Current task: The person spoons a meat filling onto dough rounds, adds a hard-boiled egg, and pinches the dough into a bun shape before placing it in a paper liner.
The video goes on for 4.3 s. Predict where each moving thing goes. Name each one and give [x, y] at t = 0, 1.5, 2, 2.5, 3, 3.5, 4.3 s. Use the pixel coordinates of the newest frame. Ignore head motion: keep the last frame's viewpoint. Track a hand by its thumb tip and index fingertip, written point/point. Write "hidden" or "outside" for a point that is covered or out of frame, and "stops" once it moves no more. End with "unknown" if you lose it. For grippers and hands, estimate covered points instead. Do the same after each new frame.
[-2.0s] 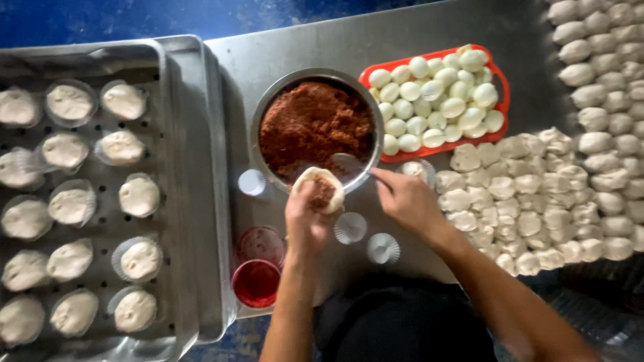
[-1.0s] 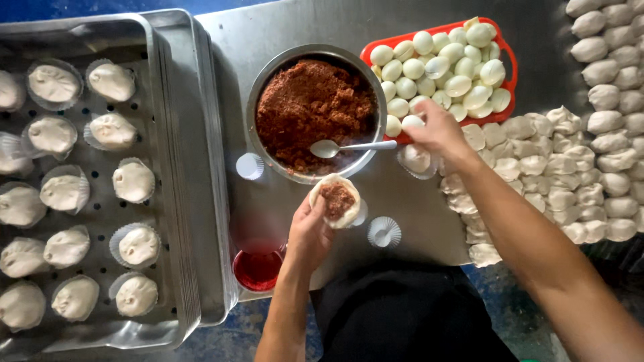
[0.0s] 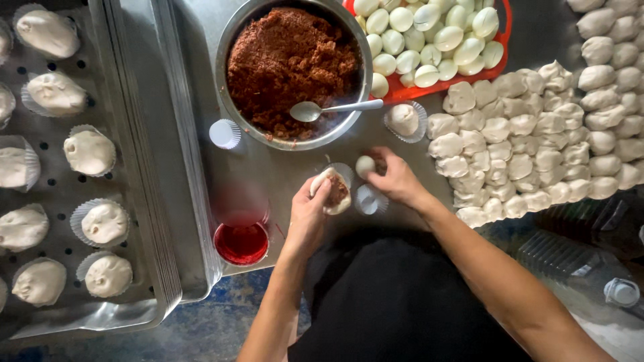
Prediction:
white dough bun: [331, 191] [351, 179] [360, 182] [357, 185] [368, 181] [375, 189] [375, 201]
peeled hard-boiled egg: [365, 166] [389, 166] [361, 186] [361, 197] [384, 199] [387, 208] hidden
left hand: [326, 180]/[333, 174] [350, 171]/[356, 163] [364, 185]/[364, 167] [357, 190]/[361, 158] [375, 192]/[363, 153] [375, 199]/[375, 165] [379, 194]/[387, 165]
right hand: [365, 172]/[368, 150] [389, 176]/[387, 155] [382, 195]/[373, 175] [392, 178]/[382, 162] [400, 189]/[400, 168] [406, 198]/[400, 181] [395, 206]/[389, 182]

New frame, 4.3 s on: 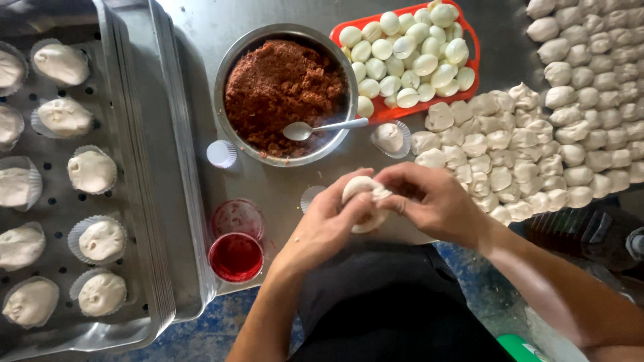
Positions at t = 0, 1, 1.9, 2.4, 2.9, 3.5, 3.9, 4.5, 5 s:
white dough bun: [364, 202] [359, 182] [339, 197] [342, 209] [343, 203] [353, 194] [357, 199] [347, 223] [397, 167]
white paper liner: [365, 217] [365, 217] [365, 217] [365, 217] [365, 217] [365, 217] [374, 203] [387, 184] [397, 170]
left hand: [368, 195]/[374, 170] [354, 189]/[351, 163] [353, 238]/[326, 171] [335, 225]/[352, 186] [321, 203]/[340, 169] [343, 206]/[355, 168] [326, 202]/[314, 154] [324, 203]/[347, 207] [350, 210]/[353, 211]
right hand: [382, 206]/[376, 184] [370, 202]/[366, 182] [364, 210]/[357, 187] [364, 215]/[364, 194] [365, 211]/[364, 201] [358, 210]/[355, 192] [364, 225]/[358, 186] [351, 234]/[349, 208] [393, 180]/[410, 159]

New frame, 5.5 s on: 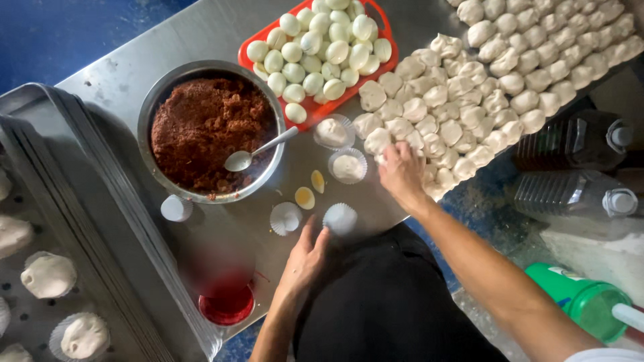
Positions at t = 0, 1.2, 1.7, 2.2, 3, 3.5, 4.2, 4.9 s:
metal spoon: [261, 150] [261, 150] [255, 156] [268, 135] [260, 162] [257, 165] [261, 162] [275, 155]
white dough bun: [378, 142] [275, 259] [277, 255] [263, 238] [247, 205] [232, 173] [233, 183] [235, 213]
left hand: [326, 230]/[312, 216] [188, 228]/[224, 164] [274, 270]/[281, 256] [251, 240]/[251, 227] [213, 205]/[227, 188] [219, 173]/[213, 161] [223, 182]/[216, 172] [205, 220]/[222, 201]
right hand: [379, 165]/[385, 156] [268, 237]/[255, 163] [248, 150]/[254, 129] [275, 147]/[267, 141] [274, 164]/[259, 160] [275, 182]/[256, 161] [285, 180]/[267, 160] [302, 123]/[303, 124]

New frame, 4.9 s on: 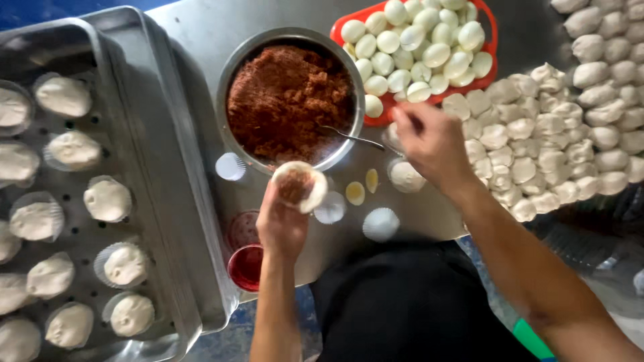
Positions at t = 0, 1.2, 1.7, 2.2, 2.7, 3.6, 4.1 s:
white dough bun: [299, 186] [353, 205] [348, 222] [370, 227] [372, 234] [367, 214] [370, 217]
hard-boiled egg wedge: [371, 180] [356, 211] [351, 228] [377, 235] hidden hidden hidden
left hand: [272, 185]/[291, 171] [360, 206]/[359, 188] [357, 232]/[345, 197] [379, 240]/[370, 204] [375, 244]/[375, 209] [378, 237]/[360, 176] [360, 224]/[362, 187]
right hand: [401, 117]/[398, 117] [377, 221]/[370, 205] [391, 201]/[384, 191] [400, 232]/[388, 215] [400, 243]/[394, 219] [382, 238]/[371, 223] [375, 232]/[377, 226]

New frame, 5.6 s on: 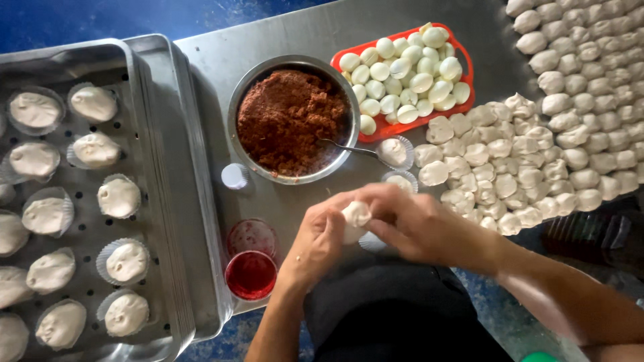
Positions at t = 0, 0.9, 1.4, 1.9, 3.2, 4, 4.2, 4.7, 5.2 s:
metal spoon: [350, 149] [350, 149] [350, 149] [350, 149] [350, 149] [350, 149] [350, 155] [323, 149] [325, 168]
white dough bun: [354, 218] [366, 212] [390, 235] [378, 243] [421, 216] stops
white dough round: hidden hidden hidden hidden hidden [323, 283] [326, 258] [295, 216] [290, 198]
left hand: [332, 210]/[370, 190] [324, 202]/[367, 182] [319, 207]/[332, 197] [341, 214]/[375, 220] [320, 184]/[368, 143] [325, 245]/[338, 230] [326, 265]/[334, 256] [295, 213]/[293, 203] [291, 196]/[289, 186]
right hand: [371, 226]/[366, 201] [381, 224]/[370, 206] [390, 247]/[382, 227] [374, 262]/[378, 228] [338, 243]/[342, 198] [347, 275]/[345, 264] [343, 170]/[348, 160] [338, 158]/[325, 148] [330, 169]/[320, 168]

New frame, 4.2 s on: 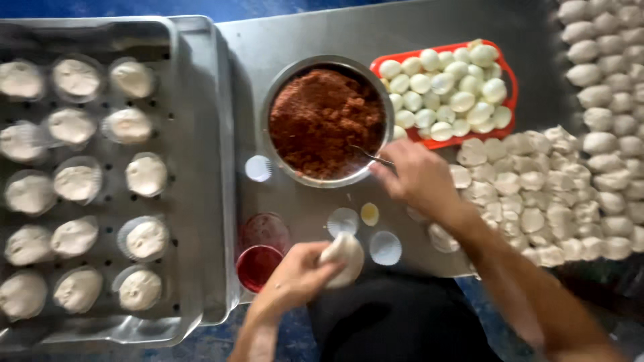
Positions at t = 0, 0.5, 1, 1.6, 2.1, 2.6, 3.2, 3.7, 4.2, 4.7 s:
metal spoon: [376, 158] [346, 148] [346, 167] [348, 149] [346, 165] [352, 168] [362, 166] [355, 173] [377, 154] [365, 150]
white dough round: [342, 259] [311, 212] [309, 194] [300, 138] [305, 196] [318, 168] [324, 173] [329, 173] [328, 190] [339, 216]
left hand: [342, 267]/[350, 259] [312, 209]/[311, 199] [310, 192]/[308, 182] [283, 135]/[298, 126] [294, 190]/[303, 182] [302, 159]/[313, 153] [322, 169]/[319, 157] [326, 169]/[324, 159] [304, 185]/[319, 174] [335, 208]/[341, 201]
right hand: [370, 173]/[376, 164] [363, 159]/[350, 147] [353, 168]/[342, 167] [371, 168]/[355, 147] [352, 168]/[344, 165] [372, 187]/[359, 167] [382, 191]/[370, 164] [386, 197]/[373, 172] [394, 159]/[394, 142] [358, 206]/[366, 198]

